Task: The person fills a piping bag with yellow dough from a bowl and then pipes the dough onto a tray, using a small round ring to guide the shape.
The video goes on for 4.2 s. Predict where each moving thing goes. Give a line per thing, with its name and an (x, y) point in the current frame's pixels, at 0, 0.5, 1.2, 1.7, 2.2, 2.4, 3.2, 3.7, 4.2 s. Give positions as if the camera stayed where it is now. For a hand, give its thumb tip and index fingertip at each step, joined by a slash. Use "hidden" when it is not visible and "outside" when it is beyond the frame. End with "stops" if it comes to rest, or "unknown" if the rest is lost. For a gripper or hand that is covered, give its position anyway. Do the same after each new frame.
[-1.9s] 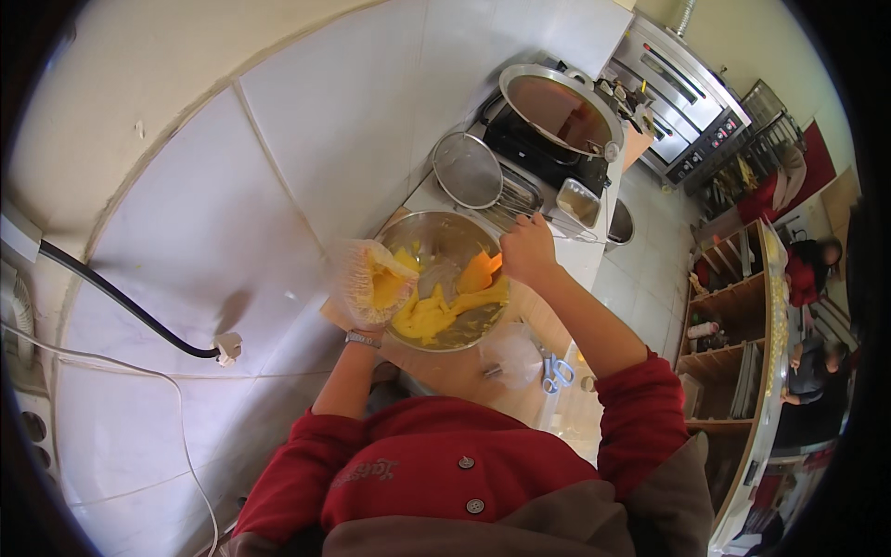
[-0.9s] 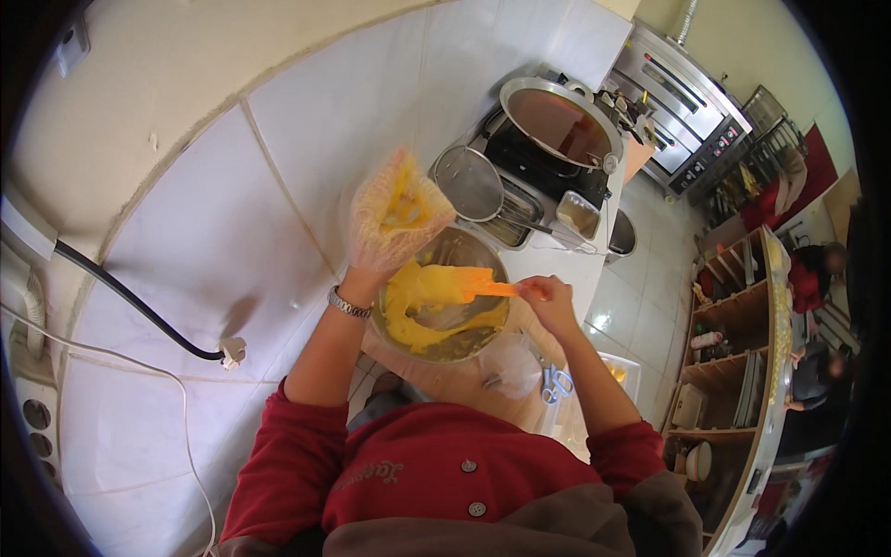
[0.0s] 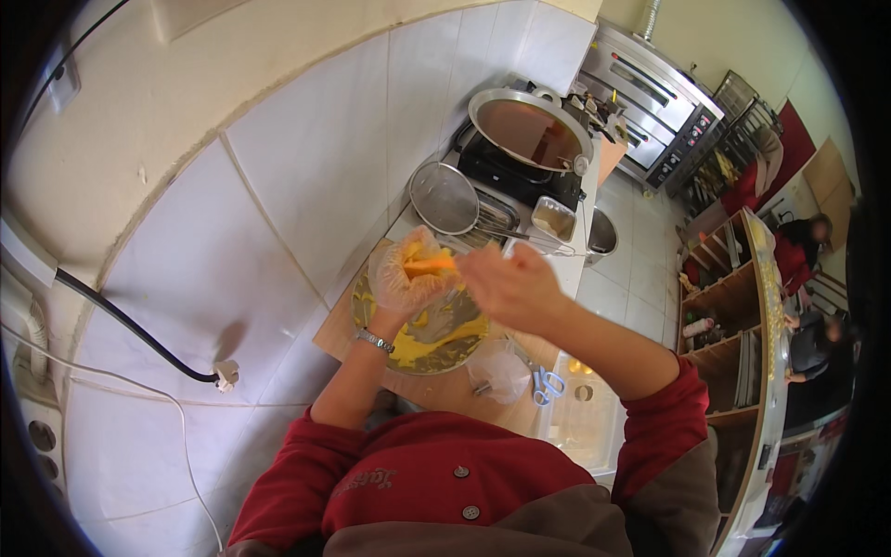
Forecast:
orange spatula: (437, 265) (492, 228) (488, 260) (485, 246) (509, 267) (497, 300) (487, 313) (457, 334) (457, 279)
clear piping bag of yellow dough: (412, 270) (384, 257) (389, 257) (394, 263) (376, 276) (381, 283) (364, 307) (371, 318) (378, 303)
left hand: (450, 274)/(426, 235) (414, 252)/(389, 219) (420, 257)/(397, 217) (428, 269)/(404, 228) (404, 268)/(377, 236) (410, 279)/(378, 245) (390, 306)/(362, 275) (395, 318)/(369, 288) (406, 303)/(377, 273)
right hand: (487, 278)/(477, 266) (566, 251)/(563, 239) (538, 267)/(538, 269) (539, 257)/(543, 249) (545, 267)/(540, 258) (502, 266)/(504, 268) (482, 271)/(483, 268) (491, 314)/(495, 312) (488, 274)/(491, 273)

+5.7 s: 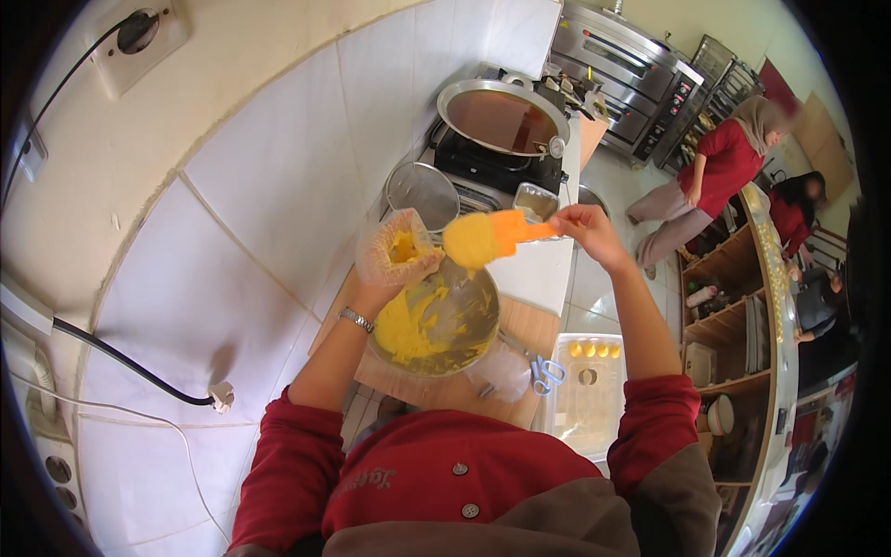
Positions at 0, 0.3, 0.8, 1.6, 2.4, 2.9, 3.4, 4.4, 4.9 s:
orange spatula: (508, 233) (472, 223) (442, 259) (460, 310) stops
clear piping bag of yellow dough: (398, 249) (412, 253) (408, 242) (403, 250) (432, 245) (417, 253) (428, 241) (409, 261) (435, 271)
left hand: (434, 255)/(415, 217) (450, 266)/(425, 218) (439, 253)/(418, 207) (429, 270)/(419, 217) (423, 226)/(428, 230) (402, 216)/(417, 210) (456, 213)/(443, 218) (421, 149)/(406, 172) (468, 226)/(448, 199)
right hand: (551, 224)/(550, 229) (521, 211)/(525, 208) (500, 274)/(505, 273) (450, 236)/(434, 246) (467, 230)/(461, 221) (437, 210)/(439, 216) (405, 277)/(396, 245) (412, 224)/(395, 238) (435, 231)/(419, 258)

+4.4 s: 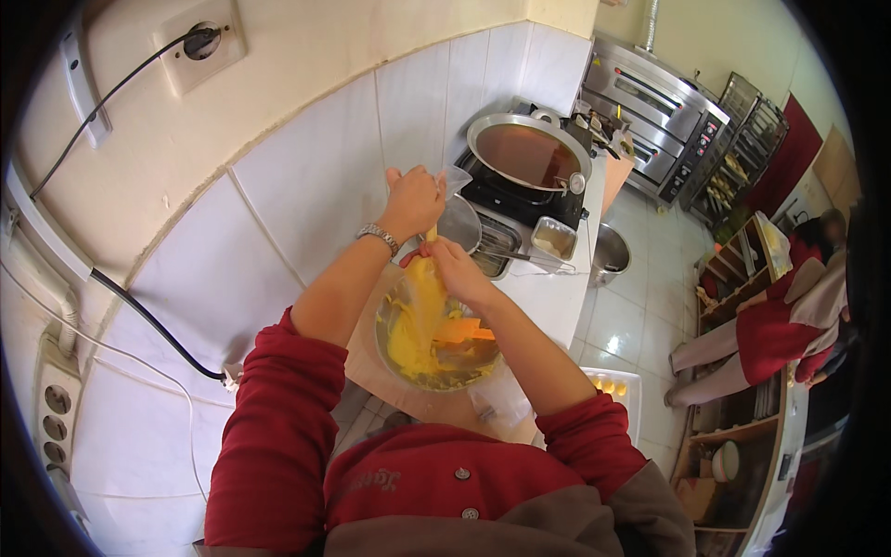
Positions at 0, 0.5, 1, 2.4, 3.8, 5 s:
clear piping bag of yellow dough: (426, 278) (449, 290) (457, 290) (546, 334) (451, 253) (455, 272)
clear piping bag with metal nozzle: (498, 400) (498, 400) (498, 400) (441, 396) (420, 260) (455, 270)
left hand: (447, 176)/(432, 197) (482, 250)/(466, 224) (359, 325)/(356, 325) (487, 386)/(482, 368) (461, 278)/(459, 244) (472, 280)/(466, 240)
right hand: (432, 244)/(415, 256) (454, 255)/(437, 279) (454, 261)/(447, 290) (602, 271)/(594, 312) (466, 238)/(452, 243) (427, 304)/(433, 263)

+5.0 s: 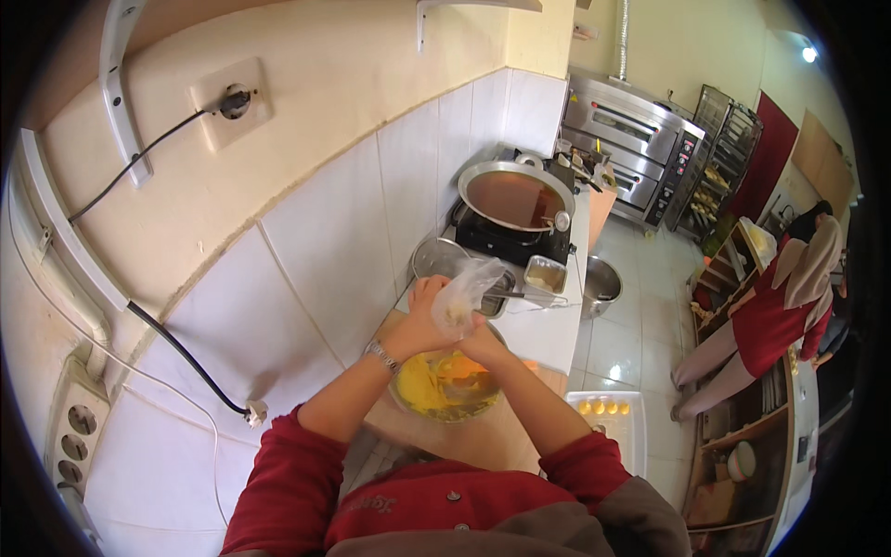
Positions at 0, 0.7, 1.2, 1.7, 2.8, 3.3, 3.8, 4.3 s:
clear piping bag of yellow dough: (458, 311) (456, 353) (452, 347) (461, 335) (663, 470) (661, 467) (655, 465) (642, 412)
clear piping bag with metal nozzle: (458, 308) (456, 354) (452, 347) (460, 334) (663, 471) (660, 468) (654, 467) (642, 412)
small round metal ring: hidden hidden (596, 430) (596, 430) (596, 430) (571, 419) (566, 408) (569, 407)
left hand: (474, 316)/(466, 281) (472, 386)/(461, 355) (460, 375)/(451, 331) (391, 397)/(383, 388) (604, 460)/(594, 434) (572, 431)/(568, 413) (562, 421)/(560, 402) (578, 467)/(580, 455)
right hand: (434, 341)/(437, 304) (441, 316)/(446, 328) (445, 322)/(441, 323) (455, 304)/(457, 312) (687, 452)/(683, 461) (683, 448)/(681, 456) (676, 445)/(676, 455) (670, 388)/(662, 406)

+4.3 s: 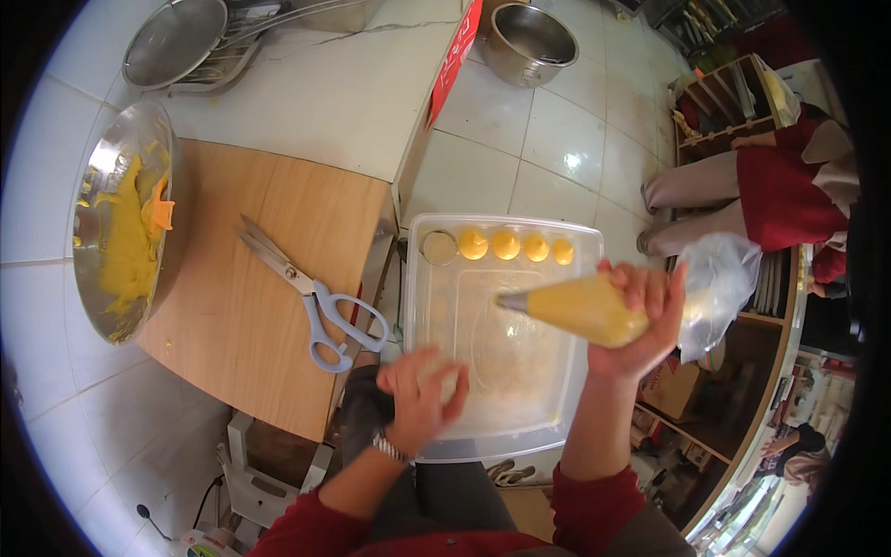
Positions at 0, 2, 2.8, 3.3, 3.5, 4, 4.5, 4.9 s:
clear piping bag of yellow dough: (599, 309) (444, 236) (536, 250) (646, 339) (648, 360) (648, 371) (648, 378) (639, 302)
clear piping bag with metal nozzle: (599, 309) (444, 236) (536, 250) (646, 339) (648, 360) (648, 371) (648, 378) (639, 302)
small round metal ring: (439, 248) (439, 248) (439, 248) (432, 242) (427, 244) (546, 292) (554, 282) (558, 283)
left hand: (457, 377)/(454, 364) (394, 449)/(388, 441) (431, 434)/(427, 427) (446, 270)/(415, 233) (436, 264)/(409, 232) (545, 314)/(547, 277) (551, 304)/(553, 264) (552, 312)/(550, 267)
right hand: (677, 271)/(650, 315) (460, 171)/(472, 232) (602, 230)/(583, 246) (677, 310)/(679, 347) (679, 330)/(679, 365) (682, 347)/(679, 378) (689, 358)/(679, 387) (691, 278)/(664, 311)

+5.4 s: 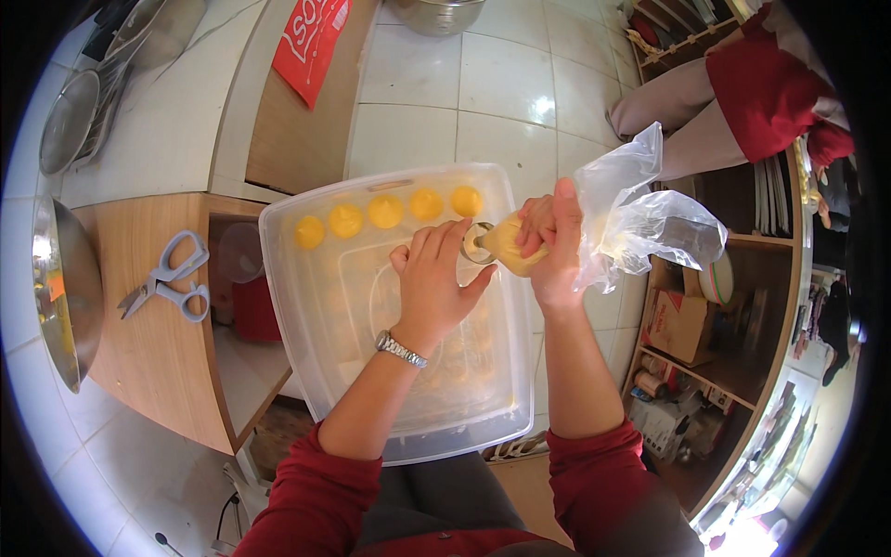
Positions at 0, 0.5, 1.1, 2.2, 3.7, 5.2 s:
clear piping bag of yellow dough: (521, 242) (521, 240) (522, 242) (473, 248) (476, 242) (445, 295)
clear piping bag with metal nozzle: (521, 242) (521, 240) (522, 242) (473, 248) (476, 242) (445, 295)
small round metal ring: (479, 242) (480, 240) (481, 241) (438, 246) (436, 246) (382, 251)
left hand: (482, 272)/(470, 224) (483, 268)/(472, 222) (483, 267)/(472, 223) (449, 271)/(430, 230) (452, 271)/(432, 230) (461, 312)/(436, 246)
right hand: (560, 186)/(545, 233) (562, 185)/(548, 231) (564, 185)/(560, 240) (530, 177)/(517, 246) (490, 193)/(499, 212) (494, 226)/(457, 282)

